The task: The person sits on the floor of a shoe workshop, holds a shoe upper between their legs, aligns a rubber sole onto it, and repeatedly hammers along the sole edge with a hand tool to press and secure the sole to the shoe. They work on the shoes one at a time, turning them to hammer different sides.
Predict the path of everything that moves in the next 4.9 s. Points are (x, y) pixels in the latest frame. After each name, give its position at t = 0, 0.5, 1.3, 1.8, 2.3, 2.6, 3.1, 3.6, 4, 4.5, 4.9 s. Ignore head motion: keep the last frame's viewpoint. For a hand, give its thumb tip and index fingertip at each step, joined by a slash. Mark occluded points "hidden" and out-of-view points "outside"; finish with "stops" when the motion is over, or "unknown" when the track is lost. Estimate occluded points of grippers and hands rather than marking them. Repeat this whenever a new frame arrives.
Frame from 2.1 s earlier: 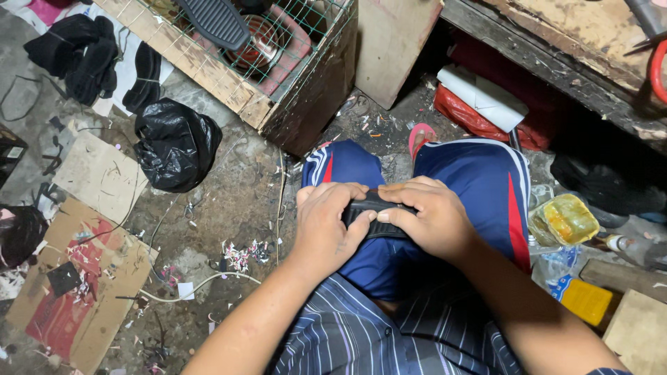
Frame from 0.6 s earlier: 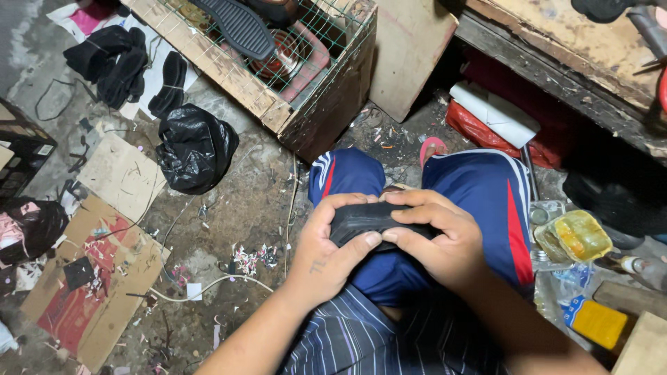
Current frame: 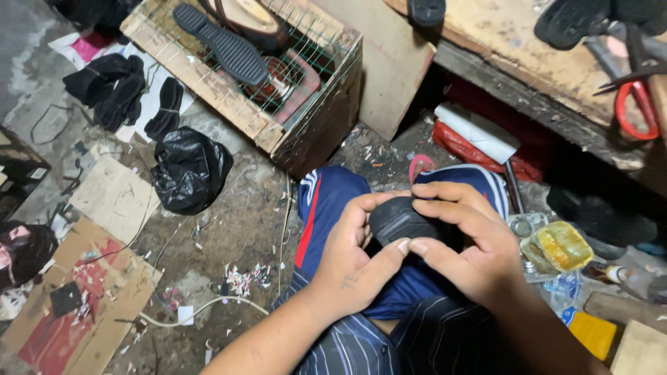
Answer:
black shoe with brown-trimmed strap and ribbed rubber sole: (402, 224) (414, 229) (371, 241) (369, 240) (376, 231) (396, 223) (394, 237) (414, 246) (421, 255) (424, 231) (415, 224)
left hand: (405, 246)/(396, 202) (422, 255)/(413, 209) (363, 254)/(365, 222) (363, 255)/(358, 225) (371, 251)/(355, 214) (409, 251)/(398, 202) (406, 269)/(406, 227) (426, 278)/(427, 233) (438, 284)/(437, 237) (441, 263)/(446, 207) (435, 253)/(439, 209)
right hand: (419, 246)/(423, 209) (423, 243)/(440, 224) (384, 255)/(390, 240) (377, 256)/(383, 241) (388, 246)/(390, 206) (420, 238)/(432, 196) (414, 257)/(424, 226) (431, 261)/(440, 238) (448, 261)/(466, 232) (473, 248)/(481, 219) (458, 239)/(466, 230)

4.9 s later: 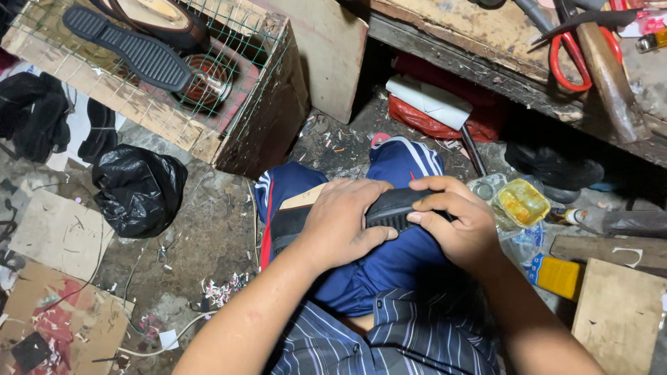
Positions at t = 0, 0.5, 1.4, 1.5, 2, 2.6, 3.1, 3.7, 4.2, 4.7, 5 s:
black shoe with brown-trimmed strap and ribbed rubber sole: (370, 213) (369, 212) (345, 202) (346, 201) (346, 190) (356, 190) (357, 188) (359, 191) (363, 193) (360, 190) (355, 199)
cobbler's hammer with wooden handle and long metal head: (601, 60) (601, 60) (601, 60) (601, 60) (601, 60) (609, 42) (378, 209) (417, 213) (551, 210) (599, 294) (435, 216)
left hand: (393, 239)/(390, 193) (393, 236)/(387, 192) (310, 227)/(294, 188) (314, 226)/(296, 194) (311, 202)/(298, 182) (312, 193)/(305, 181) (314, 189)/(308, 175) (313, 188)/(311, 175) (313, 189)/(310, 182) (297, 179)/(309, 177) (317, 213)/(292, 167)
right hand: (416, 220)/(421, 209) (403, 234)/(402, 205) (363, 167)/(381, 170) (361, 162)/(382, 165) (324, 160)/(333, 162) (589, 95)/(617, 81) (411, 250)/(421, 235) (432, 249)/(454, 238) (506, 251)/(503, 245) (433, 260)/(439, 255) (411, 253)/(414, 239)

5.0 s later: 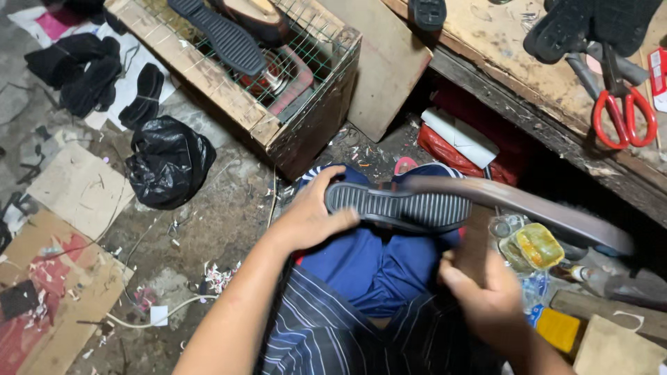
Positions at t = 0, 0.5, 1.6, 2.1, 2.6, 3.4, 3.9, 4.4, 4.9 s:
black shoe with brown-trimmed strap and ribbed rubber sole: (396, 207) (376, 244) (365, 250) (367, 257) (372, 247) (379, 245) (378, 243) (366, 241) (367, 225)
cobbler's hammer with wooden handle and long metal head: (477, 234) (471, 241) (433, 243) (396, 210) (441, 209) (432, 172) (443, 233) (444, 227) (481, 251)
left hand: (358, 214)/(342, 167) (354, 202)/(358, 184) (348, 186)/(340, 207) (363, 199)/(359, 210) (359, 177)/(351, 206) (367, 173)/(364, 198) (366, 173)/(358, 201) (372, 219)/(369, 191) (383, 253)/(366, 196)
right hand: (441, 268)/(445, 256) (449, 242)/(452, 260) (402, 242)/(405, 242) (379, 244)/(402, 236) (414, 215)/(415, 224) (401, 193)/(418, 193) (404, 236)/(421, 235) (402, 238)/(420, 236) (426, 254)/(456, 261)

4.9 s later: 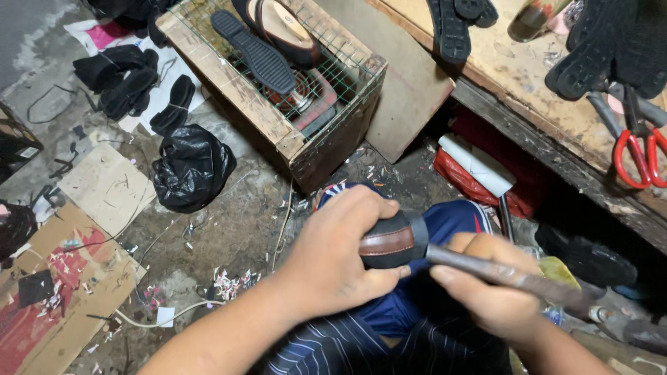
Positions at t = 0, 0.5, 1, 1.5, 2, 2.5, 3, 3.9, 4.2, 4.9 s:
black shoe with brown-trimmed strap and ribbed rubber sole: (390, 242) (378, 270) (340, 276) (352, 214) (360, 202) (351, 197) (357, 203) (346, 252) (350, 248) (354, 261)
cobbler's hammer with wooden handle and long metal head: (500, 276) (475, 271) (446, 309) (441, 270) (449, 253) (441, 255) (424, 252) (400, 237) (392, 241) (407, 253)
left hand: (404, 271)/(391, 214) (389, 294)/(380, 253) (324, 284)/(334, 265) (358, 252)/(336, 213) (368, 242)/(334, 205) (358, 223)/(334, 198) (363, 243)/(332, 207) (326, 183)/(337, 190) (338, 178)/(344, 185) (330, 194)/(346, 204)
right hand: (444, 275)/(473, 284) (433, 283)/(453, 288) (394, 337)/(427, 318) (405, 280)/(424, 287) (409, 267)/(429, 272) (399, 265)/(420, 270) (387, 273)/(405, 228) (370, 268)/(384, 259) (370, 278)/(388, 258) (380, 256)/(391, 264)

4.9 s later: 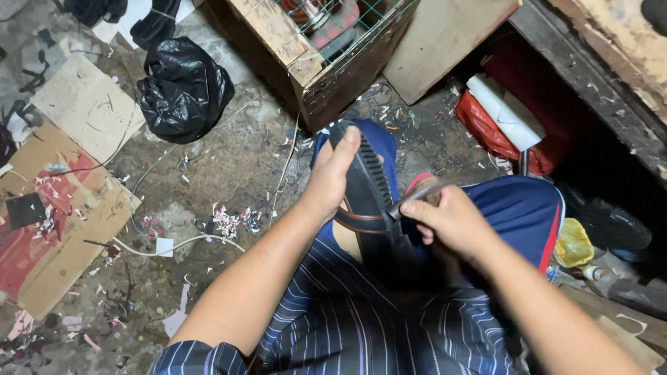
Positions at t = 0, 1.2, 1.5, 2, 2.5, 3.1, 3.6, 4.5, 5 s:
black shoe with brown-trimmed strap and ribbed rubber sole: (370, 208) (382, 208) (383, 207) (390, 202) (394, 210) (420, 203) (464, 209) (436, 207) (420, 214)
cobbler's hammer with wooden handle and long metal head: (429, 203) (469, 190) (464, 193) (458, 125) (459, 122) (573, 289) (588, 255) (512, 203) (500, 208)
left hand: (349, 130)/(366, 143) (383, 121)/(386, 126) (365, 100)/(394, 127) (374, 102)/(394, 131) (408, 147)/(393, 128) (468, 258)/(483, 188) (493, 256)/(503, 172) (459, 258)/(460, 206) (397, 163)/(385, 146)
right hand: (399, 204)/(409, 213) (419, 198)/(441, 197) (421, 198)/(440, 194) (414, 136)/(431, 135) (422, 141)/(434, 138) (479, 269)/(523, 275) (515, 256)/(547, 242) (468, 227)/(475, 219) (454, 236)/(466, 232)

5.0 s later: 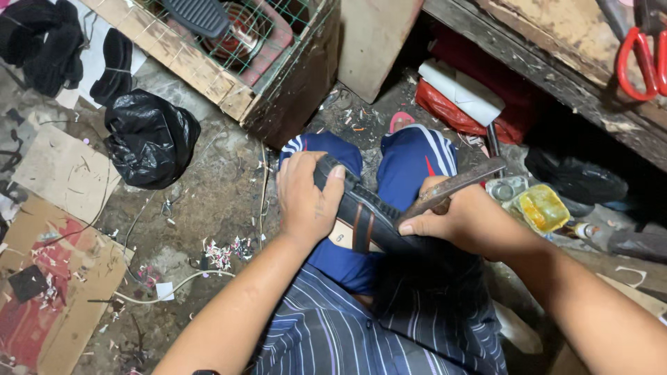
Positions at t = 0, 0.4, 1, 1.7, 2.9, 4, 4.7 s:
black shoe with brown-trimmed strap and ribbed rubber sole: (373, 217) (366, 214) (385, 178) (390, 164) (397, 170) (398, 171) (394, 180)
cobbler's hammer with wooden handle and long metal head: (444, 196) (410, 178) (427, 205) (412, 210) (621, 227) (631, 341) outside
left hand: (340, 173)/(326, 159) (347, 169)/(327, 163) (339, 181)/(319, 159) (341, 158)/(322, 148) (372, 168)/(382, 147) (400, 172)/(446, 135) (391, 188)/(438, 146)
right hand: (405, 232)/(419, 225) (388, 224)/(399, 202) (426, 253)/(429, 231) (413, 239)/(432, 223) (496, 247)/(496, 238) (489, 257)/(493, 262) (579, 264)/(577, 250)

